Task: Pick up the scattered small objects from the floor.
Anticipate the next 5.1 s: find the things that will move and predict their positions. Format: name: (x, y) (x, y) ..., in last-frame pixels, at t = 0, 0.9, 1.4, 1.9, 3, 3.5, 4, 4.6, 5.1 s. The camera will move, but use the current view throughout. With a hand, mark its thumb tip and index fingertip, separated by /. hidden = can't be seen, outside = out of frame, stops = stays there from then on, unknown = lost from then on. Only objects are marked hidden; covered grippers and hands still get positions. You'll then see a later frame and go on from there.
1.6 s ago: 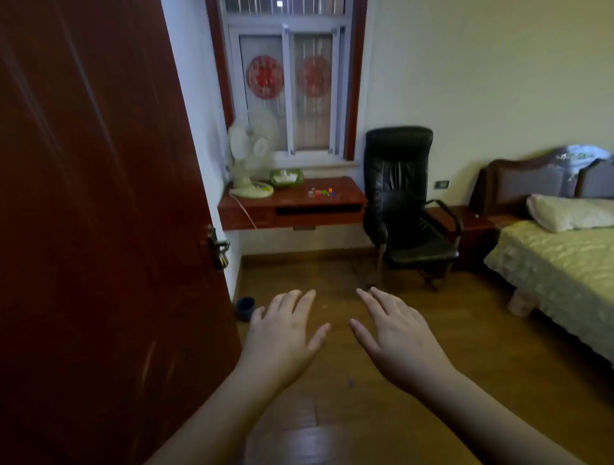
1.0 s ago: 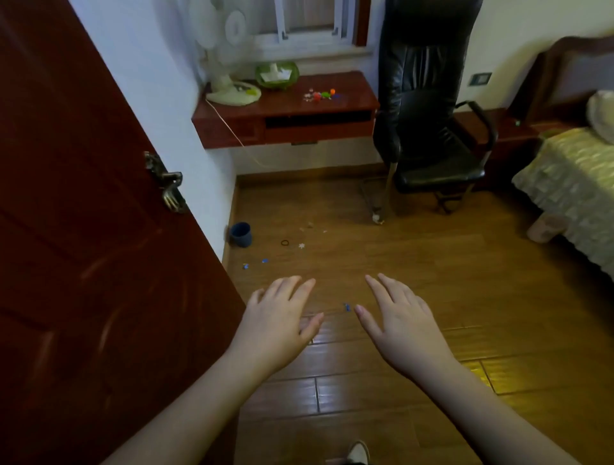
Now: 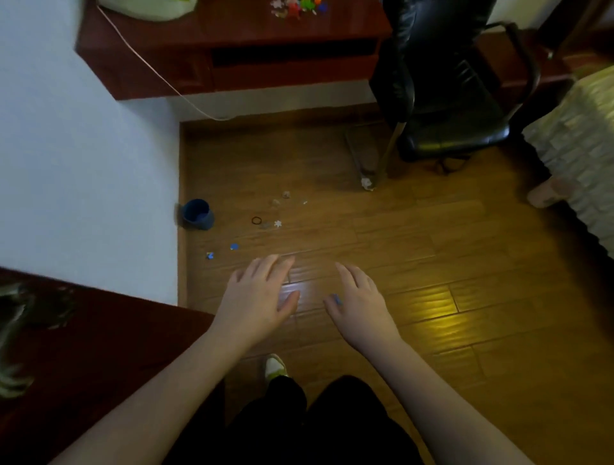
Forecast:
small blue toy figure: (336, 300) (336, 300) (337, 299) (325, 283) (266, 212) (253, 213) (247, 227) (241, 240) (246, 239)
left hand: (298, 287)/(293, 250) (315, 278)/(313, 261) (303, 291)/(302, 275) (299, 280)/(298, 266) (241, 232)/(233, 222) (235, 227)/(228, 225) (230, 233)/(227, 229) (214, 258)/(208, 250) (215, 258)/(209, 254)
right hand: (325, 295)/(337, 262) (335, 288)/(338, 280) (334, 301)/(342, 299) (321, 285)/(323, 284) (260, 212)/(256, 212) (246, 212)/(245, 216) (257, 221)/(259, 224) (241, 245)/(239, 243) (243, 244)/(243, 242)

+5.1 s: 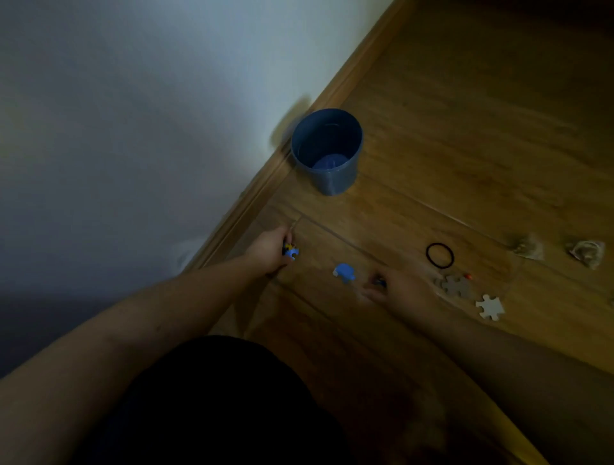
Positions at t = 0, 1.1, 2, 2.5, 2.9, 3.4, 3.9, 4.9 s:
small blue toy figure: (380, 282) (507, 314) (501, 279) hidden hidden hidden hidden hidden
blue and yellow puzzle piece: (291, 251) (346, 267) (435, 256) (429, 252) (424, 249) (417, 248) hidden hidden
blue puzzle piece: (344, 272) (354, 276) (432, 264) (431, 259) (431, 255) (423, 253) hidden hidden
white puzzle piece: (490, 307) (490, 305) (453, 281) (433, 268) (423, 266) (411, 263) (415, 267) (425, 274)
gray puzzle piece: (456, 285) (456, 285) (456, 285) (456, 285) (446, 282) (446, 294) (459, 269) (430, 253)
left hand: (291, 262)/(287, 245) (351, 282)/(357, 265) (439, 250)/(429, 258) (450, 253)/(447, 264) (431, 256)/(429, 250) (423, 256)/(419, 249) (469, 245)/(450, 267) (441, 264)/(441, 260)
right hand: (364, 288)/(368, 283) (482, 313)/(497, 290) (474, 271)/(473, 271) (450, 256)/(463, 257) (444, 284)/(452, 273) (451, 293)/(454, 278) (468, 258)/(463, 256) (458, 298)/(461, 287)

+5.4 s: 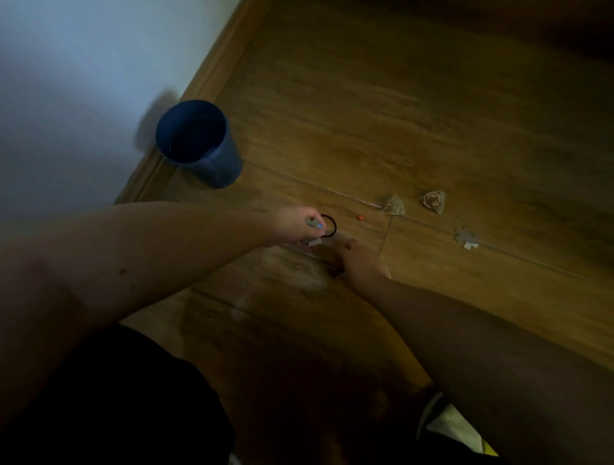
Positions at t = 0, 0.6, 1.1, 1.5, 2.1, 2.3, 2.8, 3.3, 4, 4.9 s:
small blue toy figure: hidden (349, 234) (369, 224) hidden hidden hidden hidden (431, 249) (416, 221) (336, 248)
white puzzle piece: (315, 243) (320, 243) (341, 239) (374, 228) hidden hidden hidden hidden hidden hidden
gray puzzle piece: (314, 223) (327, 230) (342, 230) (370, 207) (406, 236) (403, 237) (401, 246) hidden hidden hidden
gray puzzle piece with white tip: (466, 238) (466, 238) (466, 238) (466, 238) (466, 238) (467, 232) (451, 241) (401, 248) (336, 220) (295, 212)
left hand: (325, 232)/(325, 231) (329, 204)/(328, 229) (353, 206)/(355, 223) (381, 216)/(383, 209) (409, 249)/(414, 241) (410, 251)/(414, 240) (402, 248)/(408, 241) (396, 231)/(405, 238) (328, 213)/(342, 215) (306, 215)/(296, 200)
right hand: (343, 269)/(337, 255) (330, 235)/(336, 227) (348, 225)/(357, 212) (426, 205)/(423, 212) (462, 238)/(471, 221) (464, 237)/(480, 228) (459, 232)/(458, 233) (408, 247)/(409, 243) (399, 211)/(392, 216) (334, 227)/(333, 224)

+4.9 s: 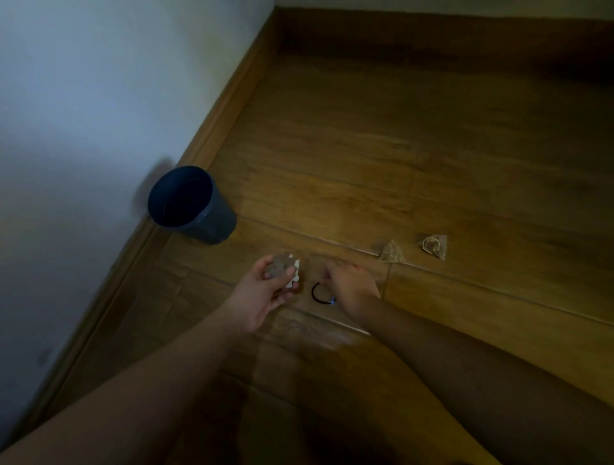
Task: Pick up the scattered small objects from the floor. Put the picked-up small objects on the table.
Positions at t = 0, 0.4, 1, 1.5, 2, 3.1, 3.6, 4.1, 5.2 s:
small blue toy figure: (333, 301) (344, 297) (361, 291) hidden hidden (435, 263) (446, 278) (581, 278) hidden
gray puzzle piece with white tip: (283, 268) (300, 268) (293, 261) (282, 264) (282, 263) (407, 265) (404, 271) (446, 244) hidden
black hair tie: (323, 292) (328, 300) (363, 275) (360, 267) (356, 262) (443, 246) (456, 258) outside hidden
pyramid tea bag: (390, 252) (390, 252) (390, 252) (390, 252) (390, 252) hidden hidden (476, 244) hidden
pyramid tea bag with coiled string: (435, 245) (435, 245) (435, 245) (435, 245) (435, 245) hidden (433, 278) (583, 289) hidden
left hand: (292, 272)/(284, 255) (311, 271)/(309, 262) (304, 262)/(304, 255) (291, 266)/(291, 257) (293, 266)/(292, 257) (412, 277)/(402, 260) (418, 276)/(402, 273) (499, 247)/(474, 247) unknown
right hand: (329, 279)/(328, 275) (334, 291)/(326, 271) (354, 266)/(362, 251) (361, 257)/(367, 251) (356, 251)/(362, 245) (441, 236)/(438, 239) (456, 248)/(443, 259) outside/(580, 219) unknown

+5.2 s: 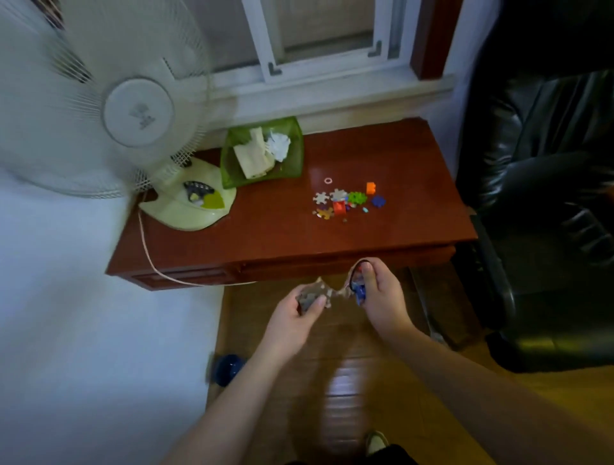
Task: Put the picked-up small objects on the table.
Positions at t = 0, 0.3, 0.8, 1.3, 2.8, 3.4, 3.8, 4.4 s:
small blue toy figure: (359, 290) (350, 256) (353, 214) (357, 187) (351, 170) stops
gray puzzle piece with white tip: (311, 298) (287, 269) (301, 210) (300, 199) (288, 202) (291, 203) (288, 206) (315, 190)
black hair tie: (360, 274) (352, 244) (355, 205) (357, 181) (340, 172) stops
pyramid tea bag: (323, 288) (303, 267) (313, 216) (312, 206) stops
pyramid tea bag with coiled string: (344, 290) (340, 261) (347, 218) (352, 199) stops
pale blue and white puzzle piece: (339, 196) (339, 196) (339, 196) (339, 196) (339, 196) (339, 196) (330, 196) (326, 175)
left hand: (326, 297)/(326, 286) (298, 269)/(299, 264) (309, 206)/(304, 209) (308, 196)/(307, 198) (297, 199)/(296, 202) (298, 201)/(299, 201) (296, 204)/(296, 205) (309, 185)/(316, 190)
right hand: (365, 262)/(352, 273) (355, 234)/(344, 247) (361, 199)/(353, 208) (359, 177)/(355, 182) (356, 164)/(352, 168) (329, 187)/(327, 184) (338, 204)/(330, 183) (326, 163)/(326, 176)

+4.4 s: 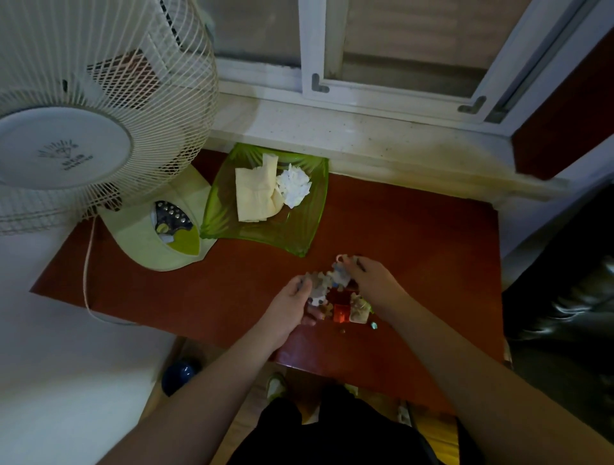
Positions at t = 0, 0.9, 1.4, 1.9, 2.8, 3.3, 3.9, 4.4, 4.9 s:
pale blue and white puzzle piece: (339, 275) (297, 287) (275, 298) (279, 294) (292, 290) (329, 282) (322, 279) stops
light gray puzzle piece: (324, 282) (324, 282) (329, 278) (320, 307) (341, 267) (340, 272) (338, 278) (336, 277) (333, 280)
yellow-brown puzzle piece: (323, 309) (323, 309) (323, 309) (327, 297) (335, 273) (342, 286) (335, 292) stops
left hand: (311, 279)/(319, 283) (304, 286)/(305, 285) (284, 295)/(284, 290) (288, 293)/(289, 287) (297, 287)/(302, 283) (346, 280)/(349, 280) (337, 277)/(338, 276) (335, 277)/(336, 276) (333, 279)/(333, 279)
right hand: (344, 256)/(340, 268) (332, 270)/(328, 262) (329, 281)/(330, 269) (326, 312)/(326, 283) (348, 267)/(346, 268) (349, 282)/(355, 279) (365, 305)/(365, 297) (372, 298)/(361, 280) (376, 294)/(368, 286)

